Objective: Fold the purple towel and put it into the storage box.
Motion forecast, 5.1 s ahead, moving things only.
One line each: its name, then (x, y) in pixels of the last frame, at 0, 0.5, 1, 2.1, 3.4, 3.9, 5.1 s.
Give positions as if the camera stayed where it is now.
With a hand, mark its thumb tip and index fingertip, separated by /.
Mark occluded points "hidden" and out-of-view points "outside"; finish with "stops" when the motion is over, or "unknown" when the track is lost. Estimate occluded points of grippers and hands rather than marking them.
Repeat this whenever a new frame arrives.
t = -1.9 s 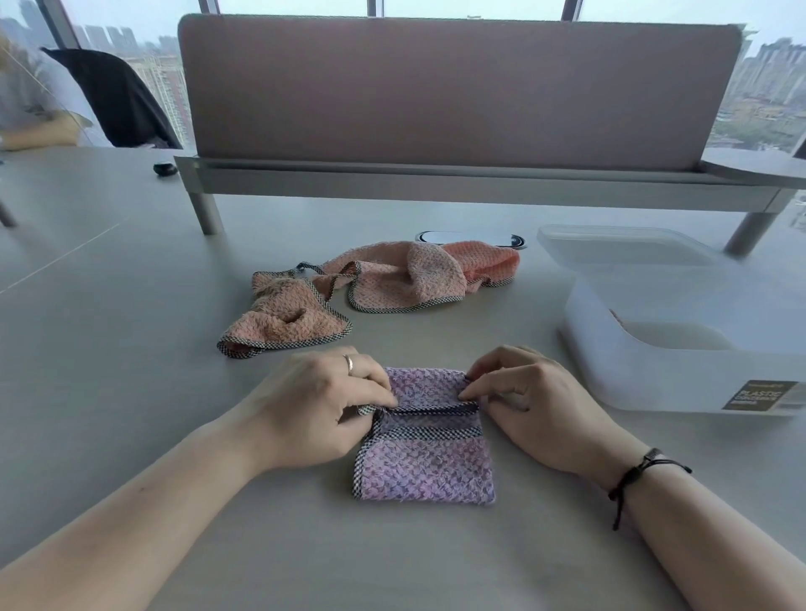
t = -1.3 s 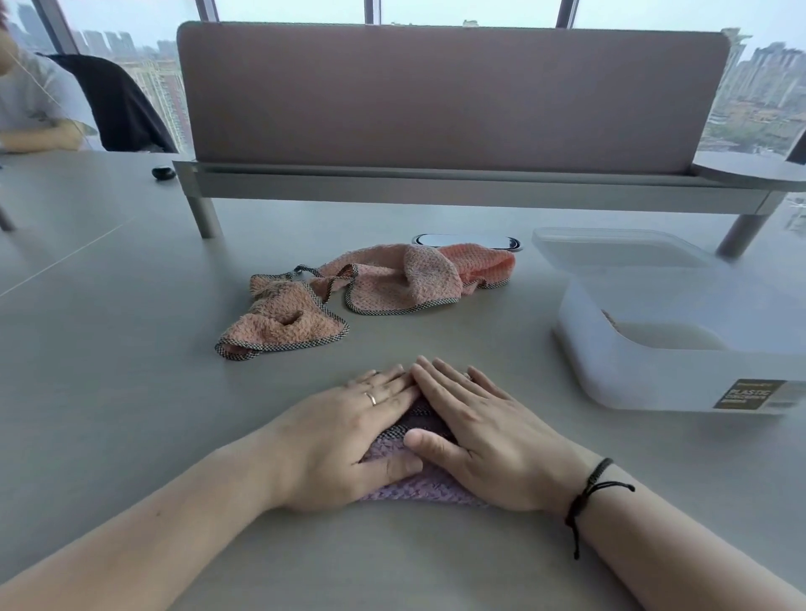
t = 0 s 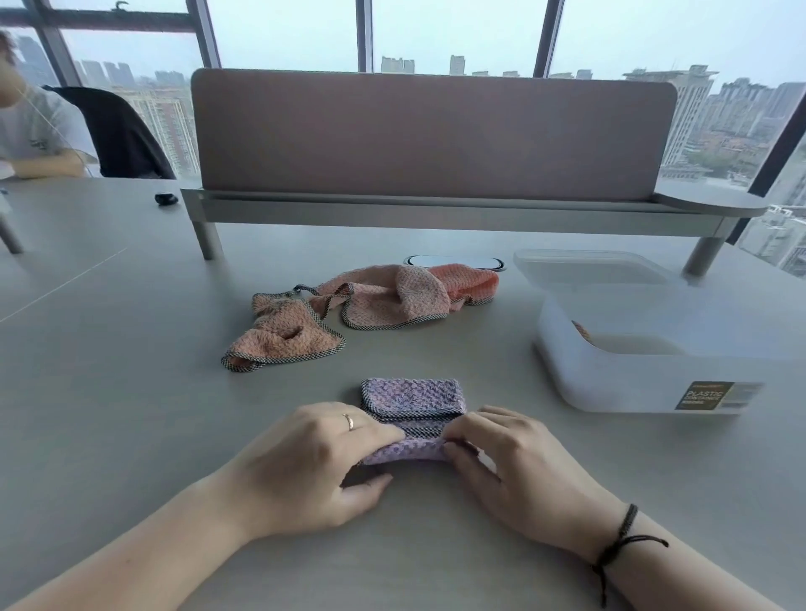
purple towel: (413, 422) (415, 403) (415, 400) (399, 416) (421, 372) (527, 318) (623, 348)
left hand: (388, 474)/(400, 437) (391, 384)/(389, 388) (398, 366)/(386, 375) (426, 450)/(399, 354) (418, 357)/(403, 365) (533, 283)/(524, 280) (618, 326)/(619, 308)
right hand: (445, 443)/(448, 448) (442, 387)/(451, 387) (435, 365)/(446, 370) (387, 441)/(377, 371) (409, 396)/(433, 402) (514, 368)/(508, 336) (661, 359)/(695, 358)

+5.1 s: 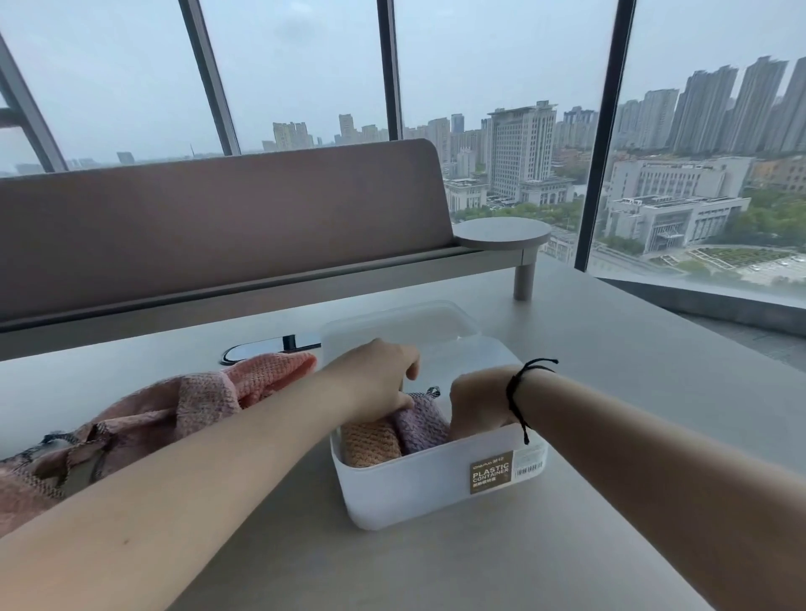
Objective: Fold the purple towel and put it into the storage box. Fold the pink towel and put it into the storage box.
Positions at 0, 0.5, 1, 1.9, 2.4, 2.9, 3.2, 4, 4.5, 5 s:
light pink towel: (164, 413) (164, 413) (164, 413) (157, 422) (111, 455) (57, 462) outside (197, 571) (164, 577) outside
left hand: (414, 401)/(413, 379) (413, 426)/(409, 415) (404, 377)/(403, 380) (121, 508)/(126, 468) (83, 492)/(78, 450) outside outside (46, 488)/(57, 496) outside outside
right hand: (455, 433)/(476, 430) (455, 435)/(476, 436) (411, 398)/(449, 397) (176, 460)/(218, 416) (77, 467)/(68, 477) (152, 432)/(120, 438) (52, 394)/(70, 438) (237, 434)/(235, 448) (223, 452)/(203, 458) outside

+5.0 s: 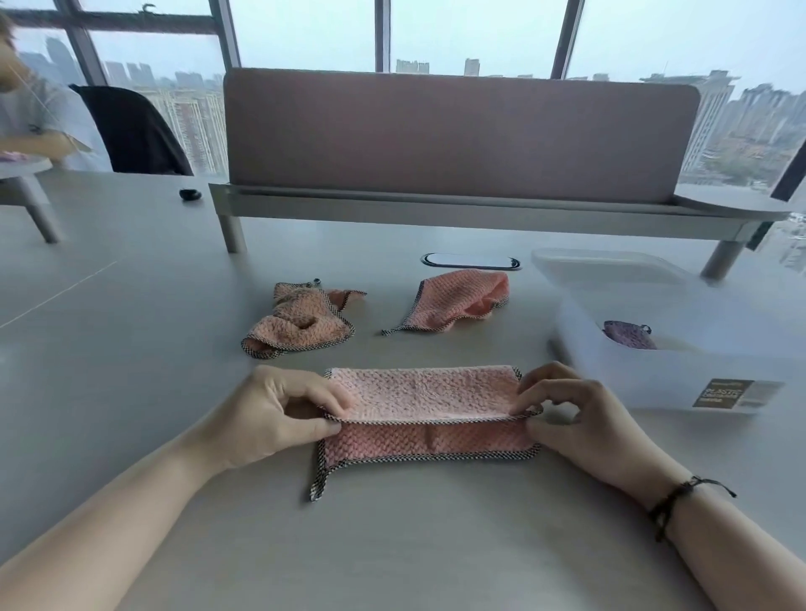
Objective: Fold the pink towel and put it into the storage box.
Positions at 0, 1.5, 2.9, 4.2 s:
light pink towel: (428, 413) (425, 434) (440, 436) (453, 452)
left hand: (341, 435)/(342, 420) (320, 468)/(312, 468) (424, 433)/(400, 369) (453, 403)/(461, 346)
right hand: (528, 428)/(511, 419) (516, 503)/(517, 490) (458, 423)/(488, 371) (473, 476)/(456, 396)

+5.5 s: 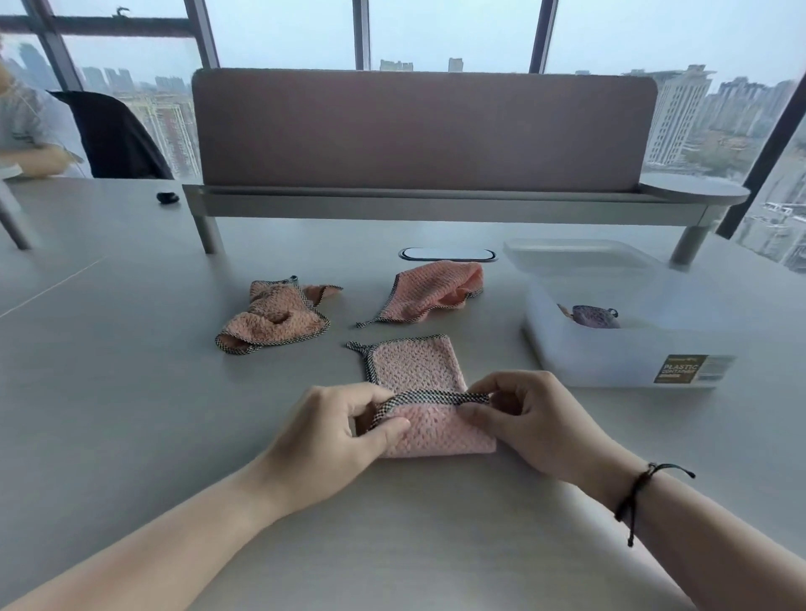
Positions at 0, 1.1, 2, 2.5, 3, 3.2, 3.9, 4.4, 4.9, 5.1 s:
light pink towel: (424, 401) (423, 400) (415, 383) (424, 404) (425, 406) (425, 407) (424, 419) stops
left hand: (409, 425)/(398, 398) (408, 415)/(397, 402) (429, 543)/(463, 426) (397, 343)/(397, 338) (413, 355)/(407, 312) (393, 352)/(397, 327) (372, 396)/(386, 390) (369, 394)/(384, 392) (386, 394)/(389, 390) (397, 407)/(402, 395)
right hand: (459, 410)/(466, 409) (454, 415)/(461, 403) (437, 507)/(428, 397) (446, 348)/(457, 351) (439, 349)/(442, 321) (446, 353)/(445, 326) (461, 406)/(447, 395) (470, 400)/(447, 395) (468, 381)/(454, 384) (446, 385)/(438, 374)

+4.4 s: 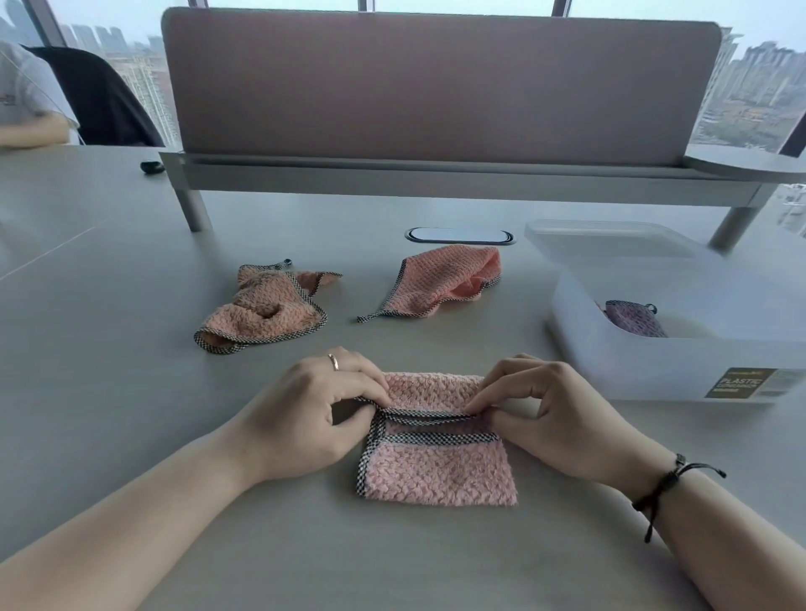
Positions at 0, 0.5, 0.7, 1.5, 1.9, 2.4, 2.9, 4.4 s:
light pink towel: (436, 440) (435, 437) (438, 441) (426, 441) (431, 444) (432, 421) (436, 398) (433, 405)
left hand: (371, 409)/(389, 407) (391, 412)/(395, 406) (404, 430)/(410, 413) (398, 464)/(428, 409) (414, 513)/(416, 447) (412, 440)/(419, 430) (415, 372)/(400, 371) (438, 444)/(440, 357)
right hand: (491, 418)/(464, 415) (489, 396)/(473, 401) (464, 406)/(454, 389) (429, 510)/(419, 397) (438, 496)/(450, 469) (448, 489)/(447, 428) (454, 377)/(473, 364) (408, 436)/(430, 348)

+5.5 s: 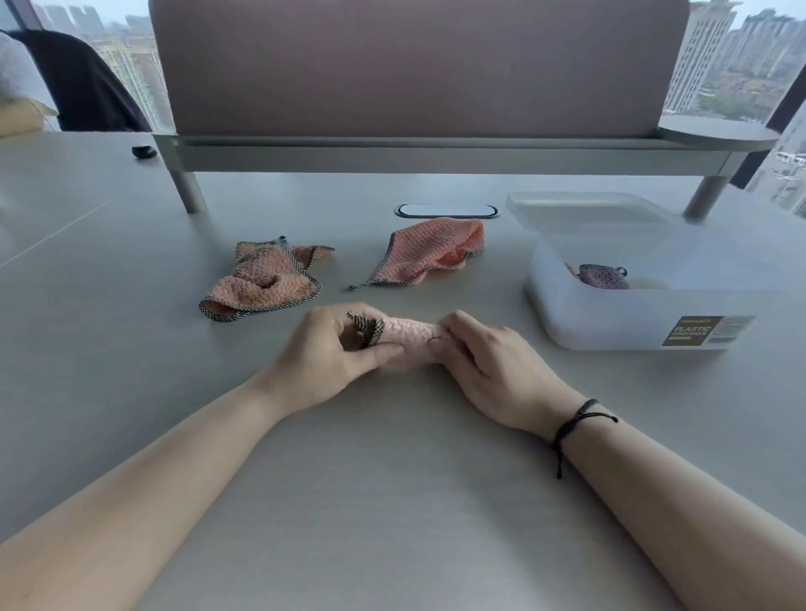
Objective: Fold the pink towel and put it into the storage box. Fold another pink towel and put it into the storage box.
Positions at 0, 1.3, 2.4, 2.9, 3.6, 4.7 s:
light pink towel: (405, 340) (729, 200) (690, 268) (677, 275) hidden (641, 266)
coral pink towel: (431, 249) (431, 249) (431, 249) (431, 249) (431, 249) (411, 282)
left hand: (399, 351)/(396, 339) (692, 171)/(672, 180) (656, 272)/(650, 261) (659, 290)/(642, 280) (548, 205)/(550, 215) (371, 274)/(390, 259)
right hand: (432, 338)/(442, 343) (692, 243)/(708, 195) (691, 285)/(722, 277) (673, 289)/(682, 295) (583, 189)/(574, 187) (398, 304)/(419, 288)

